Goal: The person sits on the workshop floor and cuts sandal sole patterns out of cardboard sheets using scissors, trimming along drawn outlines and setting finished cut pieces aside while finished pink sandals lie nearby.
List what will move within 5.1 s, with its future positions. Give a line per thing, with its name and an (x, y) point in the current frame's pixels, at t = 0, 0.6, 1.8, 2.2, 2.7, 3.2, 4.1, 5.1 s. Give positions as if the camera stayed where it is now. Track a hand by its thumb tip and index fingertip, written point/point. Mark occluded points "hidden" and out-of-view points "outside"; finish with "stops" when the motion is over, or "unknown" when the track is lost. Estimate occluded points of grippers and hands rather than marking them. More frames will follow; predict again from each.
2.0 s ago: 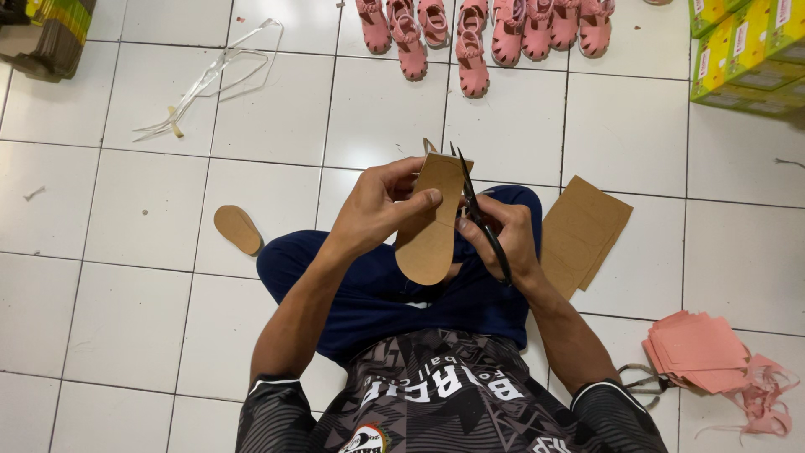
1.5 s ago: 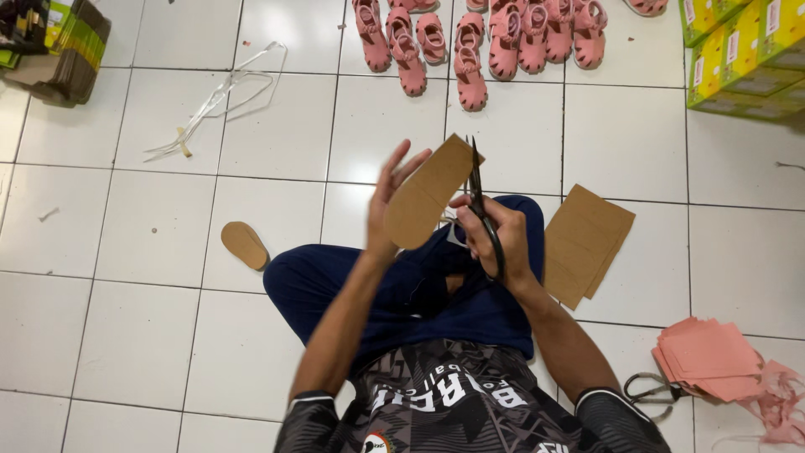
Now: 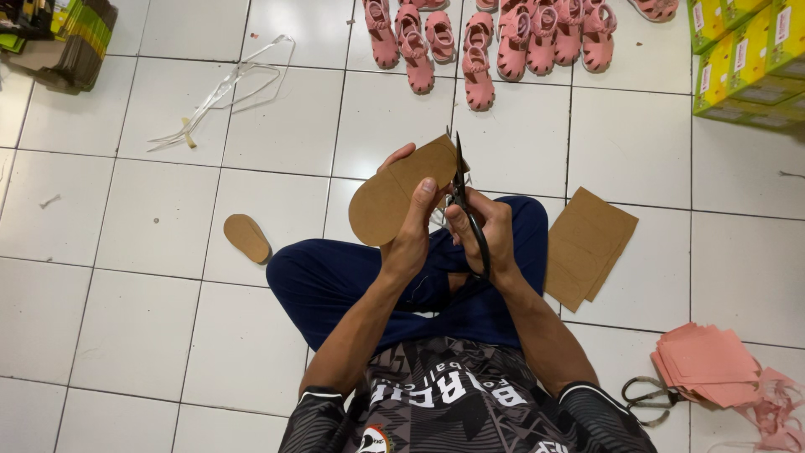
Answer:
black scissors: (462, 201) (465, 200) (468, 202) (465, 205) (466, 208) (468, 208) (472, 214) (473, 217)
brown cardboard sole cutout: (402, 193) (404, 191) (403, 182) (396, 178) (394, 171) (398, 173) (396, 156) (402, 148)
left hand: (430, 183)/(413, 148) (433, 187)/(422, 151) (431, 184)/(437, 180) (426, 182)/(431, 175) (424, 180)/(424, 174) (429, 187)/(428, 178) (431, 181)/(425, 163) (431, 181)/(428, 171)
right hand: (449, 210)/(440, 198) (451, 208)/(448, 205) (454, 210)/(449, 207) (453, 216)/(446, 215) (453, 221)/(443, 208) (456, 223)/(453, 218) (459, 227)/(449, 216) (458, 233)/(457, 228)

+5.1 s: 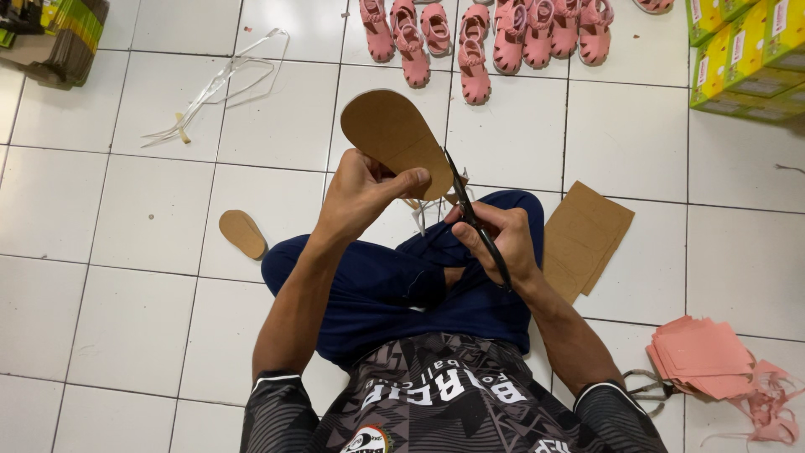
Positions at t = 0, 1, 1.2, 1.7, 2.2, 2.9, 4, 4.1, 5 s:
black scissors: (468, 211) (470, 219) (470, 219) (475, 227) (489, 213) (470, 200) (500, 232) (493, 238) (470, 217)
brown cardboard sole cutout: (396, 142) (377, 170) (376, 173) (374, 163) (372, 151) (383, 162) (410, 233) (414, 235) (418, 218)
left hand: (425, 176)/(423, 165) (409, 186)/(416, 171) (408, 189)/(414, 173) (402, 189)/(402, 174) (382, 172)/(397, 163) (376, 172)/(401, 169) (410, 223)/(398, 206) (427, 232)/(396, 213) (426, 203)/(423, 188)
right hand: (452, 228)/(452, 223) (440, 246)/(462, 203) (440, 249)/(464, 203) (453, 250)/(469, 219) (474, 223)/(468, 222) (436, 219)/(442, 197) (472, 244)/(482, 228) (466, 251)/(474, 233) (441, 237)/(453, 195)

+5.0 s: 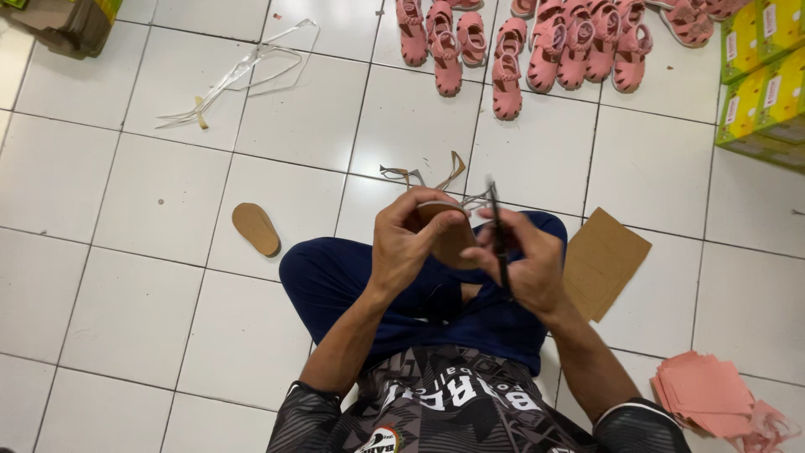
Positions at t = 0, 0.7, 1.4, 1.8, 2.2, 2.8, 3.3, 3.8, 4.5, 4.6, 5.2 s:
black scissors: (498, 237) (494, 250) (524, 229) (503, 249) (490, 252) (509, 260) (468, 234) (461, 232) (472, 236) (472, 236) (461, 232)
brown cardboard sole cutout: (448, 234) (454, 256) (428, 230) (199, 162) (253, 224) stops
left hand: (457, 219)/(455, 203) (455, 235)/(454, 221) (428, 208)/(425, 188) (221, 204)/(198, 190) (266, 235)/(258, 232) (433, 215)/(426, 204) (450, 226)/(448, 215) (460, 241)/(469, 228) (470, 243)/(471, 238) (468, 241)/(468, 236) (454, 235)/(461, 228)
right hand: (466, 254)/(483, 212) (490, 265)/(497, 242) (501, 241)/(513, 223) (484, 257)/(488, 253) (471, 262)/(475, 258) (500, 262)/(514, 245) (463, 234)/(471, 222) (455, 232)/(466, 219) (468, 234)/(479, 225) (465, 232)/(477, 224) (455, 228)/(466, 219)

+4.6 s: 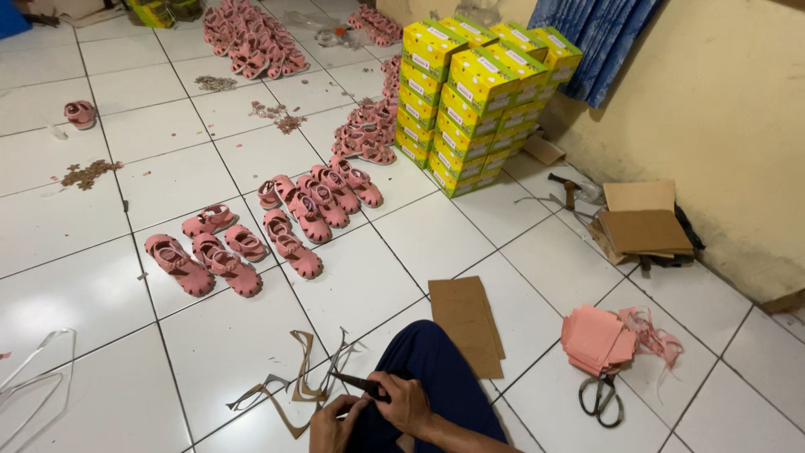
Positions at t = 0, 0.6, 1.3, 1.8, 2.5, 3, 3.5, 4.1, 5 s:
black scissors: (369, 386) (356, 392) (360, 399) (480, 335) (471, 334) (472, 288) (385, 363) (369, 430) (373, 429)
cardboard sheet with drawn sole outlines: (465, 326) (465, 326) (465, 326) (465, 326) (461, 317) (425, 304) outside (272, 393) (302, 395)
left hand: (370, 393)/(367, 389) (354, 401)/(355, 388) (346, 415)/(343, 406) (341, 420)/(336, 413) (344, 415)/(341, 409) (341, 403)/(294, 373) outside outside outside
right hand: (360, 389)/(364, 373) (348, 395)/(351, 378) (343, 404)/(351, 381) (460, 334)/(479, 318) (463, 333)/(470, 312) (455, 297)/(457, 280) (358, 391)/(363, 356) (372, 451)/(344, 433) (370, 448)/(362, 450)

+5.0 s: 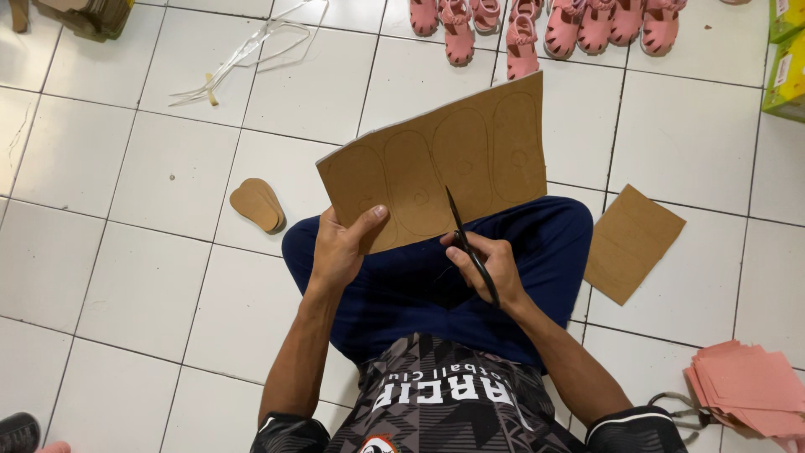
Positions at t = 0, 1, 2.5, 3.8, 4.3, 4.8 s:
black scissors: (464, 242) (473, 244) (506, 232) (452, 216) (455, 220) (465, 221)
cardboard sheet with drawn sole outlines: (436, 161) (434, 193) (436, 232) (414, 118) (416, 126) (433, 144)
left hand: (380, 210)/(383, 198) (394, 223)/(399, 211) (423, 230)/(421, 217) (406, 165)/(399, 144) (410, 170)/(401, 147) (423, 179)/(414, 153)
right hand: (452, 249)/(446, 247) (456, 248)/(452, 244) (493, 233)/(478, 230) (439, 228)/(434, 206) (440, 230)/(443, 234) (445, 230)/(442, 227)

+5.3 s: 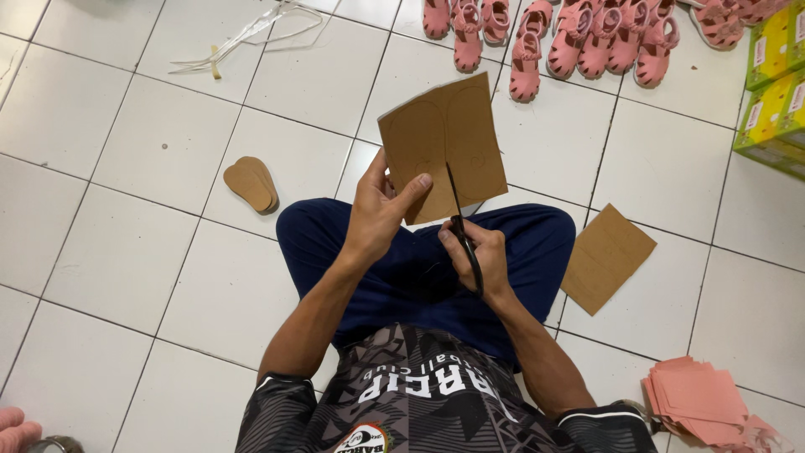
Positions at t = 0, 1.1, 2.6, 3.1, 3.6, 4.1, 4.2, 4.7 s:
black scissors: (459, 224) (466, 237) (470, 231) stops
cardboard sheet with drawn sole outlines: (441, 147) (445, 168) (450, 201) (449, 212) (445, 227) (439, 232) (437, 232) (431, 232)
left hand: (427, 175)/(418, 145) (427, 179)/(425, 155) (441, 186)/(439, 168) (444, 196)/(444, 181) (448, 205)/(447, 192) stops
right hand: (441, 230)/(440, 233) (442, 231)/(443, 229) (442, 236)/(452, 229) (453, 229)/(455, 227) (460, 234)/(461, 228) (457, 240)/(462, 238) stops

